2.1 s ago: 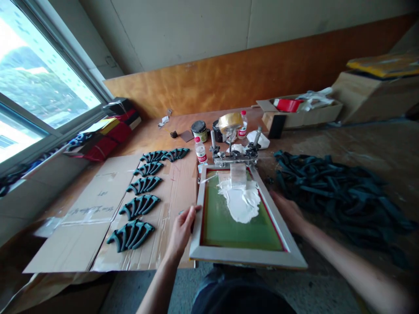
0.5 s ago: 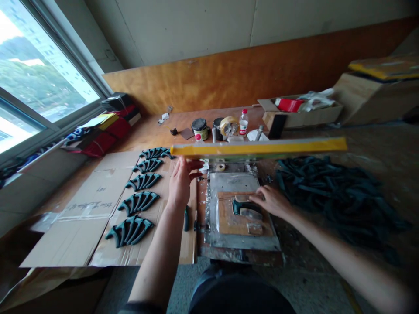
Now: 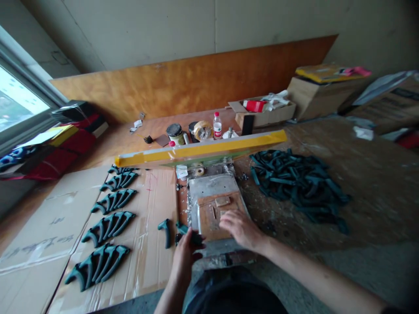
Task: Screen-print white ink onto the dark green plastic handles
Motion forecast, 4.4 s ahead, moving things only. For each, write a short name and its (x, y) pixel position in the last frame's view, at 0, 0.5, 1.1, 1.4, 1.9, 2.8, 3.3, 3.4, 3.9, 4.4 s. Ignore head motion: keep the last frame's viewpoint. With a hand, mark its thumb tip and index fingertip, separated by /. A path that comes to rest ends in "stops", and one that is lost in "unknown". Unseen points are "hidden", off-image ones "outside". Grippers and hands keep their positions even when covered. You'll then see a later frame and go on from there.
screen printing frame with green mesh: (203, 157) (203, 157) (216, 213) (212, 216) (212, 216) (207, 154) (207, 154) (207, 154) (207, 154) (213, 214)
small squeegee: hidden hidden (212, 172) (212, 188) (219, 214) hidden hidden hidden hidden (207, 180)
dark green plastic handle: (189, 234) (177, 235) (164, 235) (158, 236) stops
dark green plastic handle: hidden (258, 183) hidden hidden hidden (222, 209) (152, 241) (150, 242) (141, 249) (141, 249)
right hand: (230, 223)/(225, 224) (268, 193)/(256, 186) (241, 189)/(237, 185) (218, 191)/(214, 186) (231, 214)/(222, 217) (229, 207)/(233, 207) (257, 191)/(254, 191) (277, 181)/(273, 182) (240, 200)/(232, 197) (240, 199)/(236, 196)

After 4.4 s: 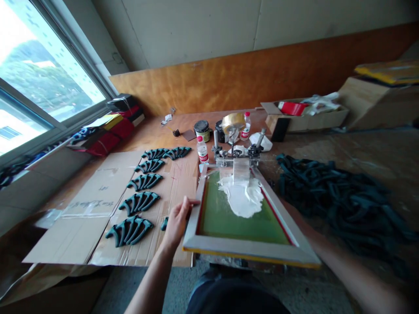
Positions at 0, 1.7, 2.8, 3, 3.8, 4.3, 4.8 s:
screen printing frame with green mesh: (241, 209) (250, 148) (246, 149) (246, 149) (239, 214) (234, 213) (235, 213)
small squeegee: (241, 170) (241, 170) (241, 170) (241, 170) (241, 170) (240, 214) (247, 214)
dark green plastic handle: hidden (243, 209) (166, 233) stops
left hand: (190, 197)/(199, 200) (183, 155)/(196, 156) (169, 227)/(170, 244) unknown
right hand: (266, 203)/(260, 200) (253, 200)/(258, 199) (297, 203)/(293, 200) (284, 201)/(282, 199) (271, 186)/(268, 180) (250, 213)/(245, 218) (246, 215)/(238, 213)

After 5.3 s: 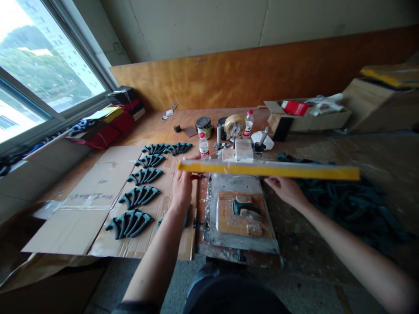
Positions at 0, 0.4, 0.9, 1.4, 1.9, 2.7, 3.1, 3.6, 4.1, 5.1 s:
screen printing frame with green mesh: (255, 169) (257, 145) (257, 145) (257, 145) (257, 145) (257, 145) (257, 145) (258, 173) (236, 212) (239, 211)
small squeegee: (244, 150) (244, 150) (244, 150) (244, 150) (244, 150) (244, 150) (244, 150) (244, 150) (240, 187) (243, 172)
dark green plastic handle: (245, 207) (237, 205) (161, 248) (163, 235) hidden hidden hidden hidden hidden hidden
bunch of dark green handles: hidden hidden hidden hidden (173, 221) (177, 159) (174, 157) (176, 161) stops
dark green plastic handle: hidden hidden hidden (290, 198) (254, 205) (240, 207) (240, 211) (246, 207) hidden hidden
left hand: (186, 158)/(200, 163) (233, 212)/(237, 217) (166, 237)/(177, 243) (178, 229)/(169, 227) (187, 221)/(178, 219) (185, 163)/(181, 161) (190, 156)/(186, 152) (190, 161)/(201, 169) (205, 209)/(202, 199) (200, 194)/(201, 190)
right hand: (264, 180)/(266, 182) (245, 211)/(245, 214) unknown

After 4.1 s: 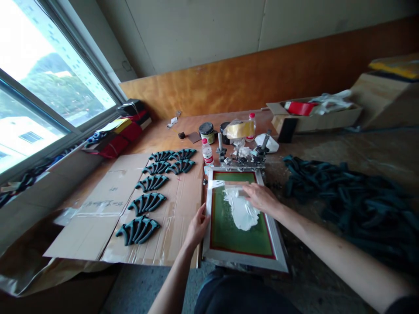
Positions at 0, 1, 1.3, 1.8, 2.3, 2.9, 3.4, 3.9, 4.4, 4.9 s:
screen printing frame with green mesh: (241, 218) (244, 217) (253, 150) (226, 161) stops
small squeegee: (243, 192) (245, 177) hidden hidden hidden (246, 147) stops
dark green plastic handle: hidden hidden (248, 212) hidden hidden hidden hidden hidden (188, 223) (188, 223)
dark green plastic handle: hidden hidden hidden hidden hidden hidden hidden (407, 208) (282, 205) (249, 214)
pile of dark green handles: (347, 202) (347, 202) (347, 202) (347, 202) (347, 202) (339, 200) (325, 188) (329, 190) (336, 195) (336, 195)
left hand: (209, 215)/(206, 205) (202, 201)/(204, 196) (189, 160)/(200, 162) unknown
right hand: (247, 196)/(243, 195) (252, 170)/(251, 157) (257, 206)/(262, 207) (242, 233)/(244, 227) outside outside/(416, 213) (362, 214)/(362, 207) (380, 213)/(371, 205) (285, 212)/(273, 199) (256, 216)/(245, 207)

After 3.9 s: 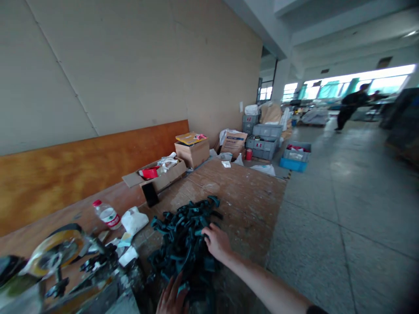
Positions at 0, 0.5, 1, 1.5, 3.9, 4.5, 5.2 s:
screen printing frame with green mesh: outside outside outside outside (88, 262) (88, 262) outside
dark green plastic handle: (204, 234) outside outside hidden hidden hidden hidden
pile of dark green handles: (183, 242) (179, 254) stops
right hand: (206, 240)/(202, 236) outside outside outside (160, 308)/(161, 302) outside outside

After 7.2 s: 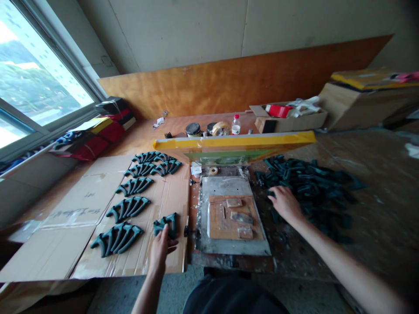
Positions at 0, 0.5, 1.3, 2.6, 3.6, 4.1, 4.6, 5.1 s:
screen printing frame with green mesh: (230, 149) (230, 149) (225, 213) (234, 173) (227, 149) (227, 149) (221, 220) (217, 217)
small squeegee: hidden hidden (226, 185) (224, 156) (224, 156) (224, 156) (224, 156) (228, 223)
dark green plastic handle: (158, 228) (154, 237) stops
dark green plastic handle: hidden (239, 210) hidden (235, 210) hidden hidden (145, 248) (145, 248)
dark green plastic handle: hidden hidden hidden hidden (279, 213) (235, 208) hidden hidden
left hand: (170, 225)/(174, 234) (171, 196)/(174, 201) (194, 216)/(190, 206) (167, 169)/(184, 169) unknown
right hand: (268, 199)/(266, 197) (241, 210)/(238, 206) (231, 189)/(229, 179) (248, 186)/(251, 187) (288, 213)/(280, 211) (245, 212)/(231, 207) unknown

